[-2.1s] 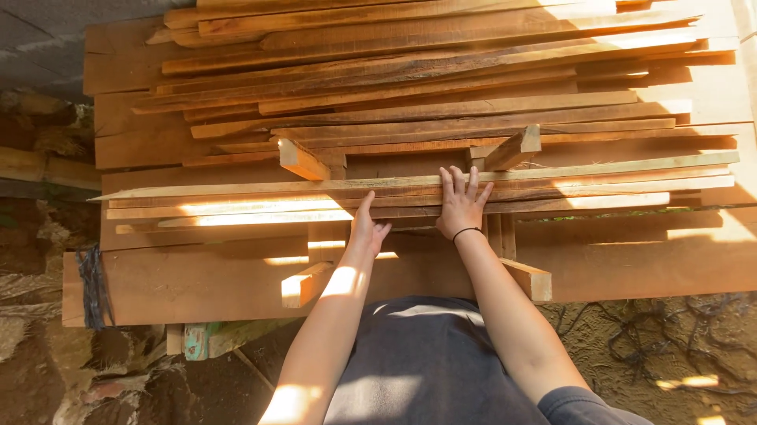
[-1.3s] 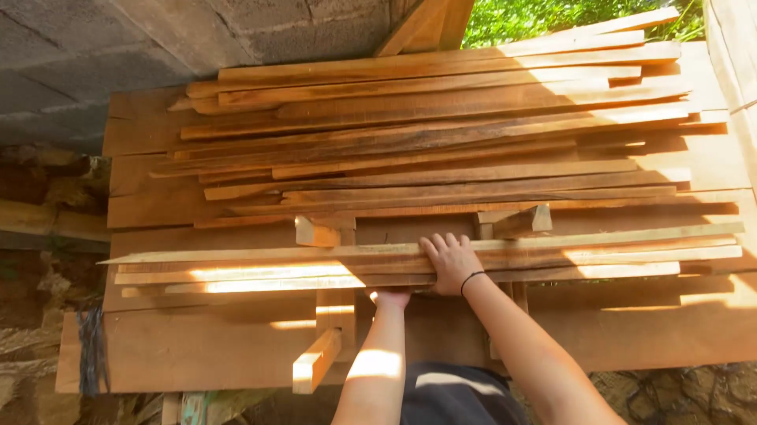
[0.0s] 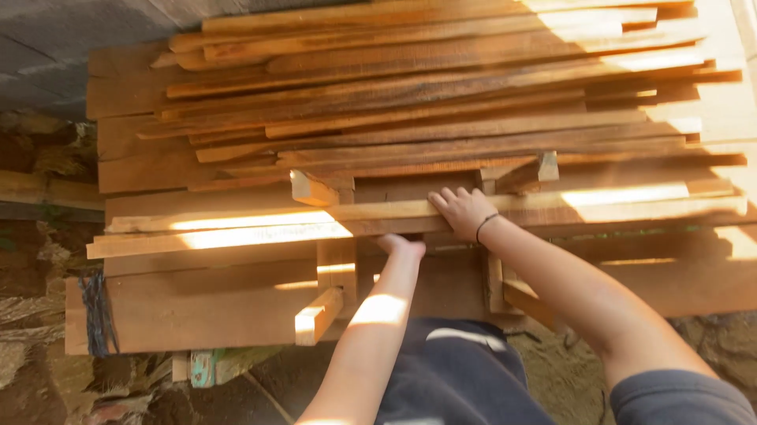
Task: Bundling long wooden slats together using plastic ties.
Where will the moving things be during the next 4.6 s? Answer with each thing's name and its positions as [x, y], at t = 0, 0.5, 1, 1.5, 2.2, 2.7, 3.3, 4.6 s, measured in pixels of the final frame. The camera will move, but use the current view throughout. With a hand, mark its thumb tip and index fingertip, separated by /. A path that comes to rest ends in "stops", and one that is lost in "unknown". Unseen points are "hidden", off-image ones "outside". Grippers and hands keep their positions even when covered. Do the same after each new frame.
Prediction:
thin orange wooden slat: hidden hidden [424, 225] [424, 224] [424, 282] [421, 286] [419, 279] [415, 286]
left hand: [369, 225]/[390, 220] [373, 217]/[393, 213] [393, 248]/[372, 217] [384, 252]/[375, 222] [375, 297]/[374, 279] [380, 296]/[381, 282] [388, 262]/[380, 266] [380, 250]/[376, 234]
right hand: [457, 224]/[434, 194] [450, 234]/[432, 192] [444, 241]/[462, 200] [457, 251]/[463, 215] [471, 291]/[468, 269] [463, 295]/[459, 278] [450, 263]/[456, 265] [456, 250]/[459, 230]

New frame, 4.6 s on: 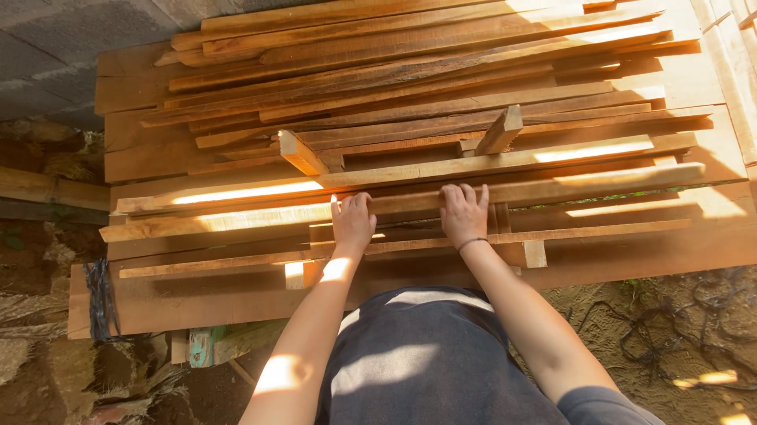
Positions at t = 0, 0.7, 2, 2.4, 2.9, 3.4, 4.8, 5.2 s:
long reddish-brown wooden slat: [405, 203] [405, 242] [400, 231] stops
left hand: [372, 217]/[368, 200] [372, 254]/[376, 242] [385, 225]/[373, 230] [378, 228]/[370, 239] [378, 224]/[370, 240] [381, 237]/[374, 230] [375, 225]/[368, 202] [373, 229]/[369, 205]
right hand: [443, 211]/[444, 189] [446, 249]/[444, 238] [430, 222]/[440, 222] [426, 228]/[441, 232] [420, 223]/[440, 238] [427, 237]/[437, 225] [430, 223]/[447, 192] [430, 222]/[448, 193]

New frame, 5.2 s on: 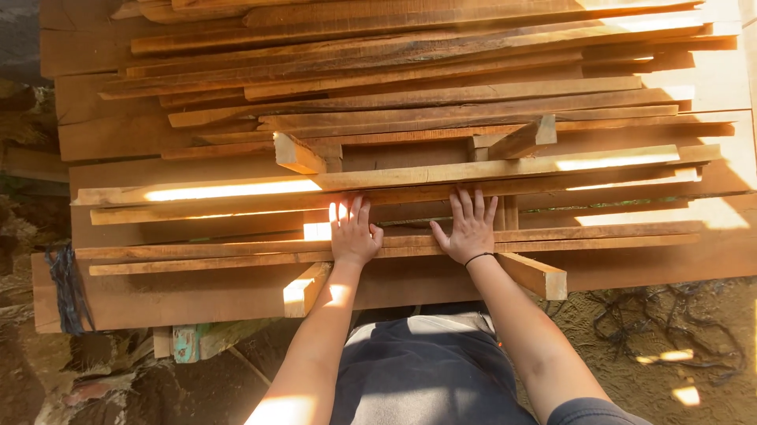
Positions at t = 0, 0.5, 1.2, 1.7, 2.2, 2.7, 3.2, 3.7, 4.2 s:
golden wooden slat: [397, 195] [404, 204] [401, 228] [406, 222] [405, 224] [409, 229] hidden hidden hidden
orange-brown wooden slat: hidden hidden [407, 195] [407, 195] [407, 195] [407, 195] [409, 223] [406, 225] [405, 232]
left hand: [370, 229]/[366, 203] [383, 223]/[370, 195] [375, 216]/[366, 228] [378, 219]/[363, 213] [380, 219]/[366, 212] [378, 213]/[366, 221] [379, 219]/[365, 206] [380, 218]/[369, 216] [377, 214]/[375, 200]
right hand: [432, 225]/[452, 194] [433, 208]/[450, 194] [430, 221]/[445, 225] [427, 223]/[441, 209] [431, 222]/[442, 211] [428, 216]/[446, 220] [430, 220]/[443, 207] [432, 218]/[443, 217] [430, 220]/[439, 198]

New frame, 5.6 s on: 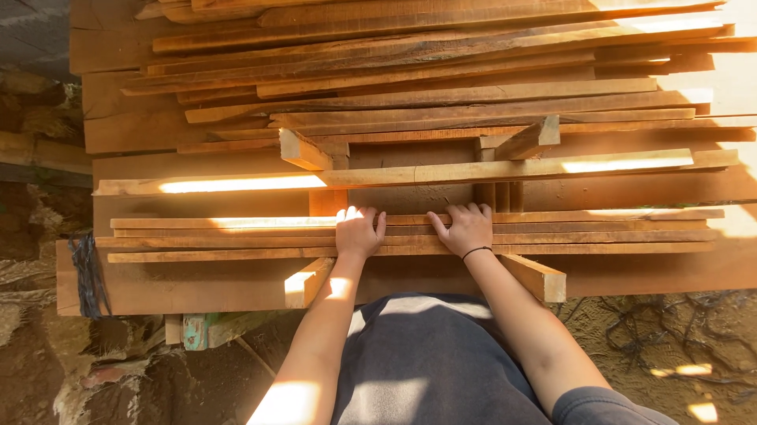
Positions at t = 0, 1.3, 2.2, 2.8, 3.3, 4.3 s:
pale tapered wooden slat: [416, 175] [416, 175] [416, 175] [416, 175] [421, 227] [427, 247]
left hand: [385, 216]/[374, 214] [384, 216]/[375, 217] [381, 210]/[372, 216] [402, 191]/[392, 164] [393, 239]/[391, 213] [387, 257]/[390, 244]
right hand: [431, 215]/[447, 211] [433, 218]/[444, 215] [435, 216]/[444, 212] [433, 192]/[446, 158] [443, 236]/[448, 210] [453, 255]/[448, 240]

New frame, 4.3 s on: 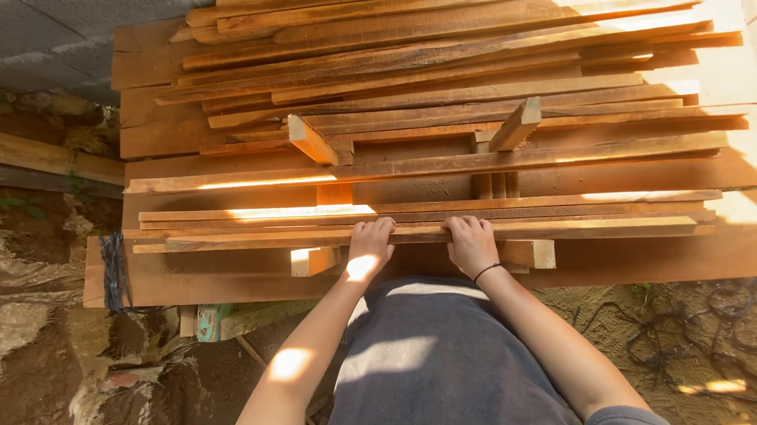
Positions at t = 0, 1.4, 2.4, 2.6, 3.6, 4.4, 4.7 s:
long dark-grained wooden slat: [426, 165] [426, 165] [426, 165] [426, 165] [425, 207] [427, 233] [429, 222]
left hand: [390, 245]/[392, 232] [389, 245]/[389, 230] [400, 251]/[390, 235] [398, 224]/[387, 226] [378, 223]/[380, 201] [384, 247]/[385, 228] [389, 233]/[384, 217]
right hand: [452, 242]/[448, 227] [447, 240]/[448, 227] [441, 247]/[439, 232] [431, 229]/[438, 221] [447, 223]/[448, 195] [453, 245]/[452, 227] [449, 232]/[450, 214]

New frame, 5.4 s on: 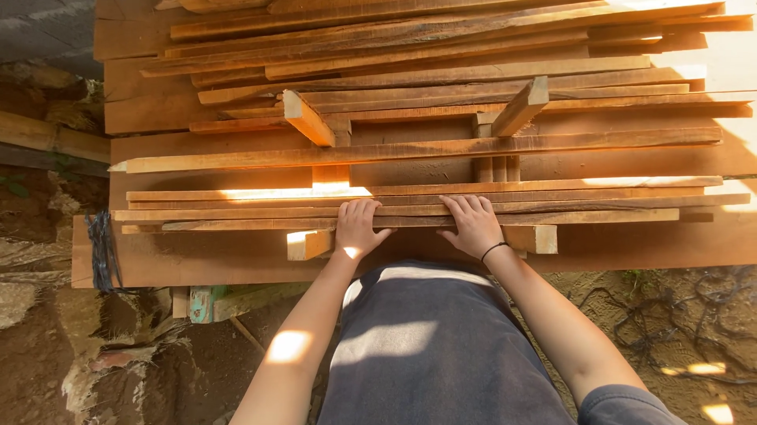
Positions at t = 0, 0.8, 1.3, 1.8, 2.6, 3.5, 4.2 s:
brown wooden slat: hidden hidden hidden hidden [414, 169] [414, 181] [414, 188]
left hand: [390, 234]/[379, 205] [389, 234]/[380, 205] [392, 233]/[383, 204] [390, 202]/[378, 207] [397, 190]/[375, 157] [390, 181]/[374, 176] [382, 178]/[375, 182]
right hand: [444, 237]/[442, 196] [433, 220]/[439, 221] [433, 210]/[435, 211] [471, 157]/[471, 157] [429, 167]/[451, 157] [424, 172]/[445, 178] [428, 187]/[444, 181]

